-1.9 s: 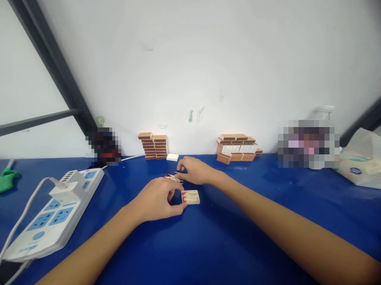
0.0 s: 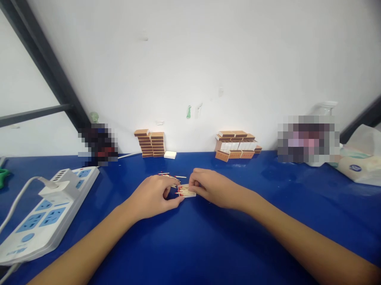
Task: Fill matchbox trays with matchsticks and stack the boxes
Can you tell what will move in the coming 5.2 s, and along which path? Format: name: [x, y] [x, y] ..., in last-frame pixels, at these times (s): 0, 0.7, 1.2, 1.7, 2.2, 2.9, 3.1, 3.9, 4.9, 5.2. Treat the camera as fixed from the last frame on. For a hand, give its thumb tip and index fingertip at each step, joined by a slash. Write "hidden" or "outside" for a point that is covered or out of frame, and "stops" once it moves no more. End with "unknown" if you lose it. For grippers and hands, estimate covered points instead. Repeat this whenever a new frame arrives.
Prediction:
white matchbox tray with matches: [187, 191] [187, 191] [188, 191] [191, 191] [189, 192] [190, 192] [189, 191] [195, 196] [190, 179] [191, 181]
left hand: [180, 198]/[180, 190] [181, 195]/[178, 187] [178, 193]/[176, 197] [182, 188]/[184, 185] [189, 196]/[187, 195] [188, 200]/[185, 191] [186, 199]/[184, 189] [190, 204]/[188, 194] [187, 188]/[185, 177] [188, 191]/[187, 179]
right hand: [192, 187]/[195, 191] [193, 183]/[193, 186] [188, 188]/[190, 191] [194, 181]/[195, 183] [193, 190]/[196, 191] [191, 192]/[191, 192] [193, 191]/[191, 195] [262, 138]/[264, 142] [211, 169]/[217, 179] [212, 170]/[217, 181]

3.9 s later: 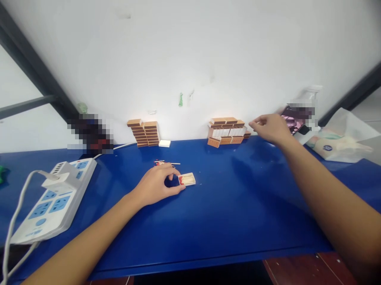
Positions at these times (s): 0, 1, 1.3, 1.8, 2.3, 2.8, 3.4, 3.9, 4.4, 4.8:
white matchbox tray with matches: [187, 180] [182, 166] [183, 168] [183, 163] hidden hidden hidden hidden hidden hidden
orange matchbox sleeve: hidden [196, 161] [195, 163] [198, 161] [187, 169] [175, 154] [148, 121] stops
white matchbox tray: [164, 143] [164, 143] [164, 143] [164, 143] [164, 143] [164, 143] [164, 143] [166, 143] [164, 161] [153, 190]
left hand: [183, 187]/[181, 179] [180, 174]/[178, 164] [180, 176]/[179, 166] [179, 173]/[178, 161] [186, 182]/[181, 165] [171, 160]/[169, 150] [145, 122]/[143, 120] [164, 143]/[163, 146] [165, 165]/[164, 166] [156, 197]/[158, 182]
right hand: [249, 125]/[250, 128] [200, 156]/[206, 164] [201, 157]/[206, 166] [203, 157]/[210, 167] [197, 168]/[188, 161] [195, 175]/[189, 158] [198, 175]/[191, 172] [198, 176]/[193, 178] [192, 169]/[191, 170] [160, 173]/[166, 166]

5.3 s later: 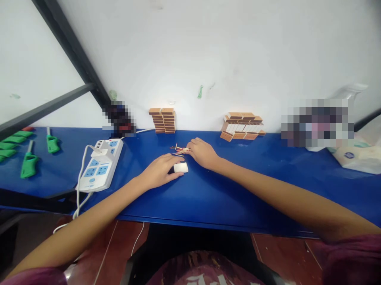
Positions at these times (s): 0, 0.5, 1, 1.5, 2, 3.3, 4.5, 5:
white matchbox tray: [181, 167] [195, 160] [194, 158] [196, 161] [193, 162] [196, 168] stops
bunch of red-tipped matchsticks: [185, 150] [204, 148] [195, 154] [197, 157] [194, 159] [197, 166] [199, 166] [200, 165]
left hand: [182, 174]/[185, 162] [198, 166]/[193, 153] [195, 169]/[194, 152] [195, 166]/[191, 160] [196, 166]/[193, 160] [199, 174]/[199, 165] stops
right hand: [184, 151]/[188, 152] [203, 150]/[204, 150] [208, 154]/[207, 149] [204, 158]/[202, 157] [200, 165]/[200, 157] [199, 169]/[204, 172] [197, 170]/[201, 169] [197, 169]/[200, 166]

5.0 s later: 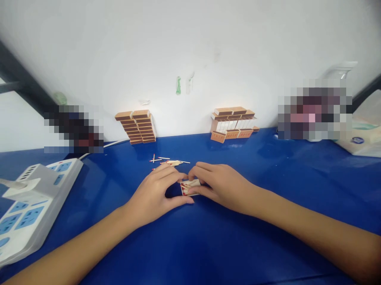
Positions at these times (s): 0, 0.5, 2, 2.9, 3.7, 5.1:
left hand: [193, 202]/[189, 181] [188, 195]/[187, 184] [191, 200]/[186, 189] [190, 199]/[184, 187] [187, 191]/[181, 183] [190, 195]/[187, 183]
right hand: [189, 190]/[192, 183] [193, 184]/[197, 185] [193, 194]/[196, 195] [193, 189]/[198, 191] [192, 185]/[195, 186] [191, 189]/[195, 186]

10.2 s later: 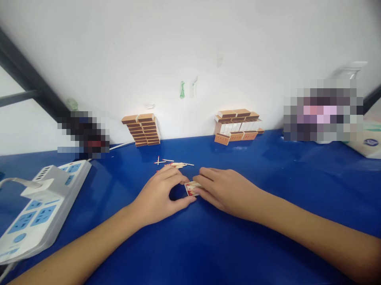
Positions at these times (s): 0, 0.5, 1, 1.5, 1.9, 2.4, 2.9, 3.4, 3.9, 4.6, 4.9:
white matchbox tray: [193, 188] [193, 189] [193, 188] [193, 189] [199, 196] [192, 183] [193, 186] [193, 186] [190, 182] [194, 187] [195, 186]
small bunch of red-tipped matchsticks: [177, 165] [177, 165] [177, 165] [177, 165] [177, 165] [177, 165] [173, 167] [172, 167] [188, 170] [190, 187] [192, 186]
left hand: [195, 197]/[190, 187] [194, 196]/[190, 186] [194, 196]/[190, 186] [194, 196]/[190, 186] [194, 206]/[191, 195] [190, 191]/[185, 182] [189, 193]/[186, 184] [190, 194]/[186, 186] [187, 190]/[183, 180] [192, 194]/[189, 185] [191, 195]/[188, 184]
right hand: [195, 190]/[198, 188] [195, 191]/[198, 188] [195, 190]/[198, 188] [195, 190]/[198, 188] [196, 177]/[196, 176] [197, 160]/[200, 162] [186, 168]/[189, 169] [176, 166]/[179, 165] [197, 171]/[199, 172] [198, 183]/[195, 186] [205, 183]/[202, 185]

